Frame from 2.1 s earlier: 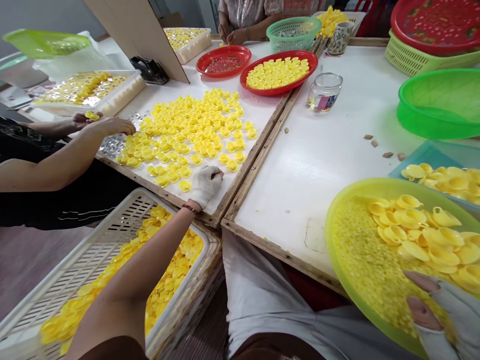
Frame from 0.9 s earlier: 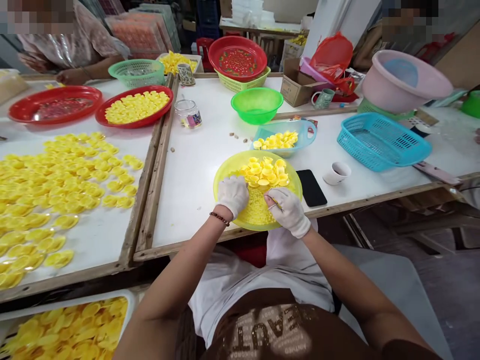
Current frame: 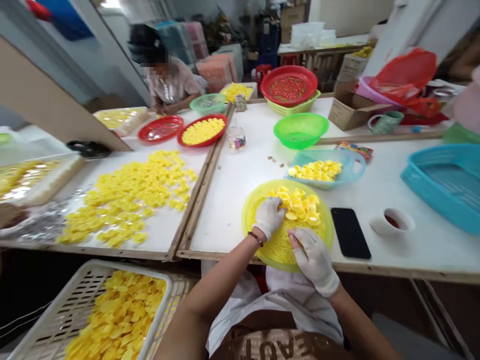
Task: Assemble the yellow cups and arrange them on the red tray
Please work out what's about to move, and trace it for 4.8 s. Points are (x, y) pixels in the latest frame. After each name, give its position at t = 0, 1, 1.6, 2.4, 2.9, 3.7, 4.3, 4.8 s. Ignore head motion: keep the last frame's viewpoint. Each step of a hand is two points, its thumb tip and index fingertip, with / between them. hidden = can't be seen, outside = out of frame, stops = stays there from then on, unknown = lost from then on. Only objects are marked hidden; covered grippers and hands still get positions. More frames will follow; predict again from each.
yellow plastic cup: hidden (266, 203) (263, 206) (263, 205) (267, 208) (260, 209) (154, 221) (154, 217)
left hand: (284, 208)/(282, 207) (261, 207)/(253, 201) (269, 218)/(267, 209) (268, 218)/(266, 208) (267, 220)/(269, 214) (269, 220)/(267, 209) (160, 222)/(152, 224) (234, 207)/(233, 198)
right hand: (293, 239)/(286, 234) (276, 236)/(270, 235) (281, 186)/(281, 199) (281, 179)/(281, 194) (270, 215)/(272, 213) (282, 220)/(281, 221) (282, 233)/(280, 235) (295, 204)/(294, 207)

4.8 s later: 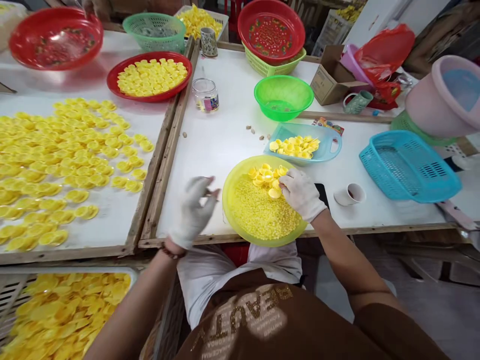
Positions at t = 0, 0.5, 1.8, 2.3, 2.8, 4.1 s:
yellow plastic cup: hidden (239, 190) (245, 193) (107, 199) hidden (109, 193)
left hand: (216, 191)/(214, 179) (241, 198)/(237, 189) (250, 203)/(245, 187) (113, 199)/(111, 193) (156, 181)/(152, 173) (270, 205)/(266, 207)
right hand: (282, 185)/(279, 188) (248, 217)/(251, 217) (266, 208)/(267, 208) (272, 195)/(274, 196) (277, 191)/(275, 195) (286, 159)/(278, 176)

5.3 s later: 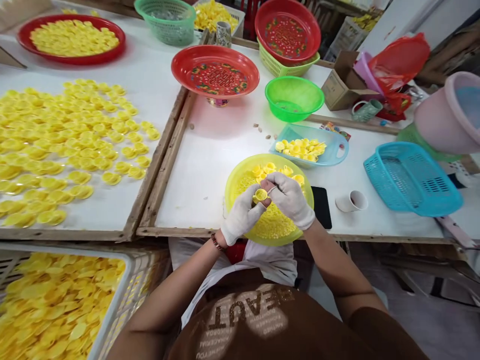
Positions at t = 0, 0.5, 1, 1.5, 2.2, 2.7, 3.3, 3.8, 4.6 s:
yellow plastic cup: (260, 195) (264, 194) (221, 187) (96, 208) stops
left hand: (269, 200)/(266, 192) (270, 201)/(269, 184) (220, 192)/(216, 182) (110, 203)/(95, 206) (249, 199)/(253, 199) (254, 203)/(264, 191) (257, 194)/(256, 182) (263, 201)/(265, 188) (263, 201)/(262, 191)
right hand: (262, 182)/(266, 191) (268, 191)/(268, 198) (262, 200)/(264, 205) (272, 175)/(273, 179) (263, 213)/(261, 205) (267, 201)/(261, 200) (262, 196)/(270, 207) (287, 154)/(279, 175) (267, 185)/(268, 189)

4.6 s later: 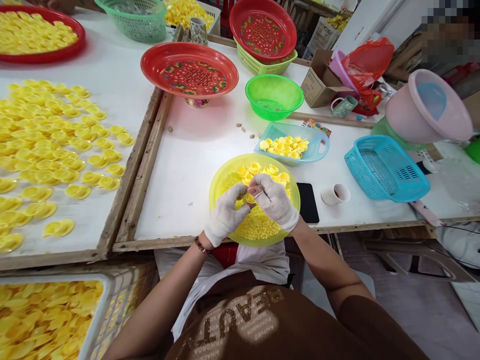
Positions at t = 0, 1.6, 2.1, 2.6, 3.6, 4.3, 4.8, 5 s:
yellow plastic cup: (248, 198) (96, 203) stops
yellow plastic cup: hidden hidden (234, 201) (234, 192) (246, 198) (186, 196) (89, 230) (89, 230)
left hand: (250, 203)/(248, 193) (109, 198)/(91, 198) (238, 208)/(239, 196) (239, 197)/(236, 186) (247, 203)/(249, 193) (192, 200)/(187, 189) (103, 225)/(88, 220) (146, 203)/(138, 192)
right hand: (251, 187)/(253, 190) (248, 174)/(247, 162) (252, 205)/(242, 200) (249, 187)/(255, 198) (261, 184)/(261, 193) (253, 208)/(255, 211) unknown

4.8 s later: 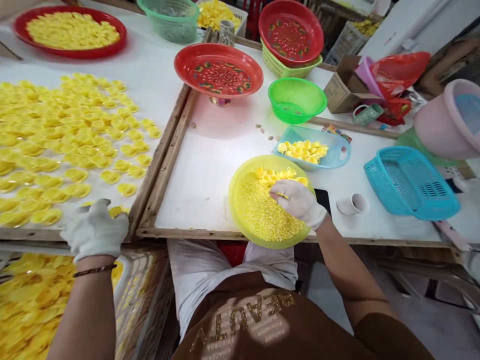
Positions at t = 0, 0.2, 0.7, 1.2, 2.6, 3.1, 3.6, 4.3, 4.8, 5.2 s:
yellow plastic cup: hidden hidden (250, 194) (266, 197) (269, 199) (268, 196) (123, 191) (102, 195) stops
yellow plastic cup: hidden hidden hidden hidden hidden hidden hidden hidden (250, 187) (266, 198)
left hand: (130, 209)/(118, 202) (172, 192)/(166, 181) (253, 199)/(254, 189) (266, 203)/(266, 193) (268, 205)/(268, 197) (268, 202)/(269, 191) (133, 193)/(124, 186) (217, 184)/(215, 173) (253, 192)/(251, 181) (267, 202)/(266, 193)

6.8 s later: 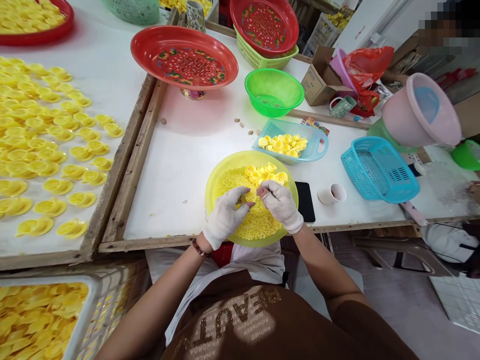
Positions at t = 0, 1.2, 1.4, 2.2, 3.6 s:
yellow plastic cup: (73, 229) (73, 229) (73, 229) (49, 233) hidden
yellow plastic cup: (250, 197) (5, 246) outside hidden hidden
left hand: (251, 203)/(251, 193) (16, 245)/(0, 245) (15, 237)/(1, 234) (40, 239)/(40, 238) (126, 205)/(134, 193)
right hand: (256, 191)/(259, 197) (250, 211)/(252, 210) stops

